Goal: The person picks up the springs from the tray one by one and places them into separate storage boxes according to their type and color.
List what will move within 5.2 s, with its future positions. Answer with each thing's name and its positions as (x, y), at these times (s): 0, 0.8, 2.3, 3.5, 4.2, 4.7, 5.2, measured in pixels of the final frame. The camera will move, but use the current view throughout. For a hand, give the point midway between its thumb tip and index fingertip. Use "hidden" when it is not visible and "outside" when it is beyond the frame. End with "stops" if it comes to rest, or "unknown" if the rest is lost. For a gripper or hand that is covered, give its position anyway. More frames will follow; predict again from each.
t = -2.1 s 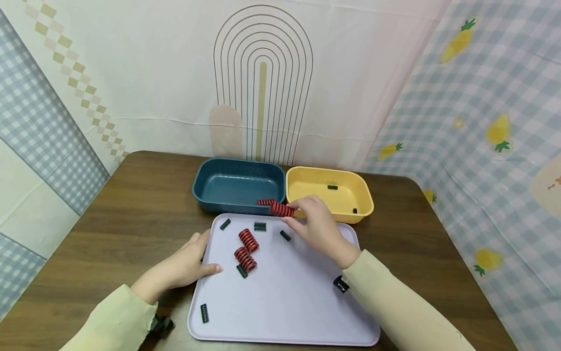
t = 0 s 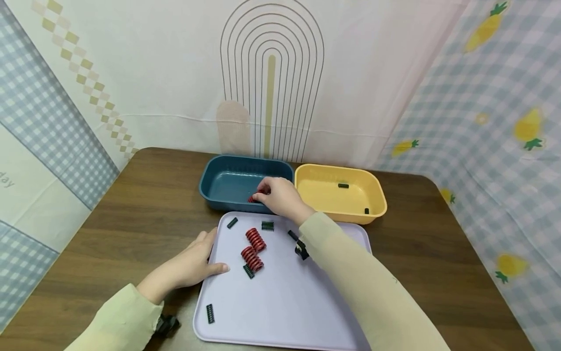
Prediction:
right hand: (258, 195) (262, 197) (297, 238) (297, 236) (295, 239) (295, 243) (299, 240)

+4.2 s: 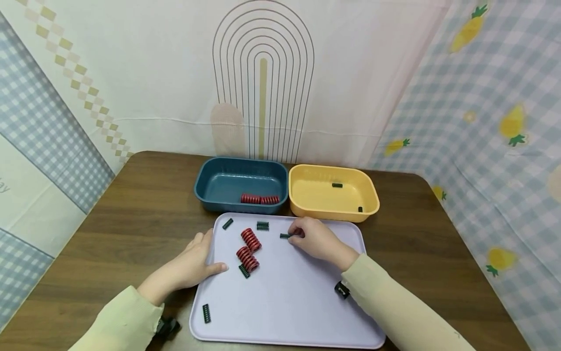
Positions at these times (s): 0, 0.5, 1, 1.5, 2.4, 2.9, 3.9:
small dark green spring: (286, 236) (287, 240) (291, 237) (290, 230) (307, 196) (307, 195) (309, 207)
right hand: (291, 238) (291, 242) (295, 238) (295, 232) (311, 198) (311, 197) (320, 194)

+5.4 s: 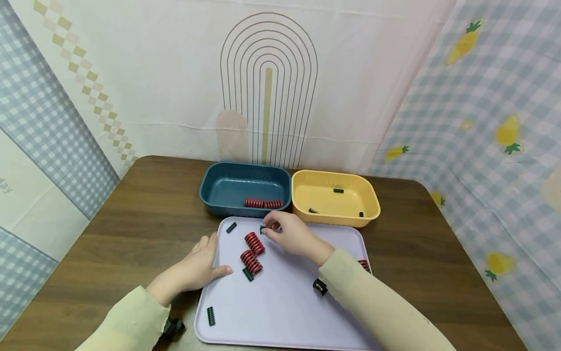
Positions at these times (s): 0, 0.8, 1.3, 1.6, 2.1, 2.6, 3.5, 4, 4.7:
small dark green spring: (264, 227) (265, 227) (266, 231) (266, 233) (267, 233) (269, 231) (332, 198) (331, 200) (326, 213)
right hand: (265, 228) (263, 228) (264, 233) (266, 236) (265, 237) (271, 233) (329, 200) stops

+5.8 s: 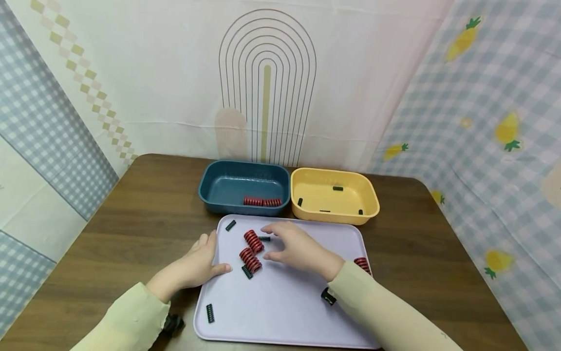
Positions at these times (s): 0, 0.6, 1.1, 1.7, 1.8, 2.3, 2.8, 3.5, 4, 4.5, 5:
large red spring: (253, 241) (254, 242) (255, 242) (258, 241) (259, 240) (262, 222) (272, 190) (262, 188) (261, 189) stops
right hand: (265, 242) (253, 241) (251, 242) (256, 243) (257, 241) (261, 223) (270, 191) (261, 189) (260, 192) (261, 193) (262, 184)

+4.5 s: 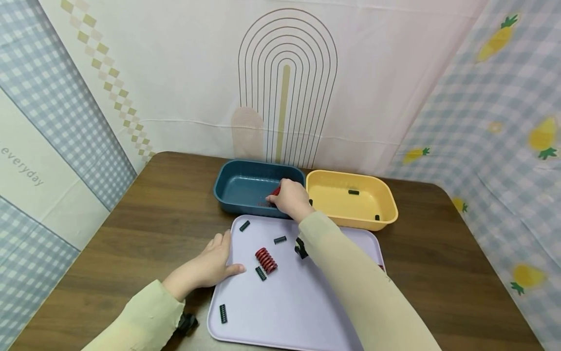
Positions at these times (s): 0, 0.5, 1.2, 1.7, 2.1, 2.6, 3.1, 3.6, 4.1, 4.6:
small dark green spring: (280, 240) (280, 240) (280, 240) (280, 240) (280, 240) (278, 239) (279, 240) (280, 243) (294, 245) (337, 210)
right hand: (275, 194) (277, 185) (286, 211) (281, 237) (281, 243) (280, 244) (280, 244) (280, 246) (295, 246) (335, 212)

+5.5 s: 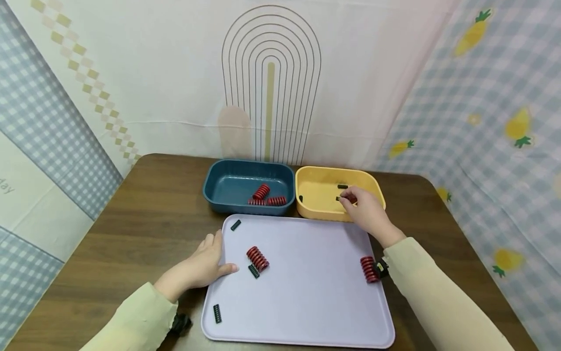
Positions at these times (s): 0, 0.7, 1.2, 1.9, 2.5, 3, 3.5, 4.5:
large red spring: (370, 269) (370, 269) (370, 269) (371, 269) (372, 267) (371, 265) (368, 262) (291, 196)
right hand: (342, 200) (350, 197) (358, 229) (368, 269) (367, 268) (365, 268) (362, 265) (287, 199)

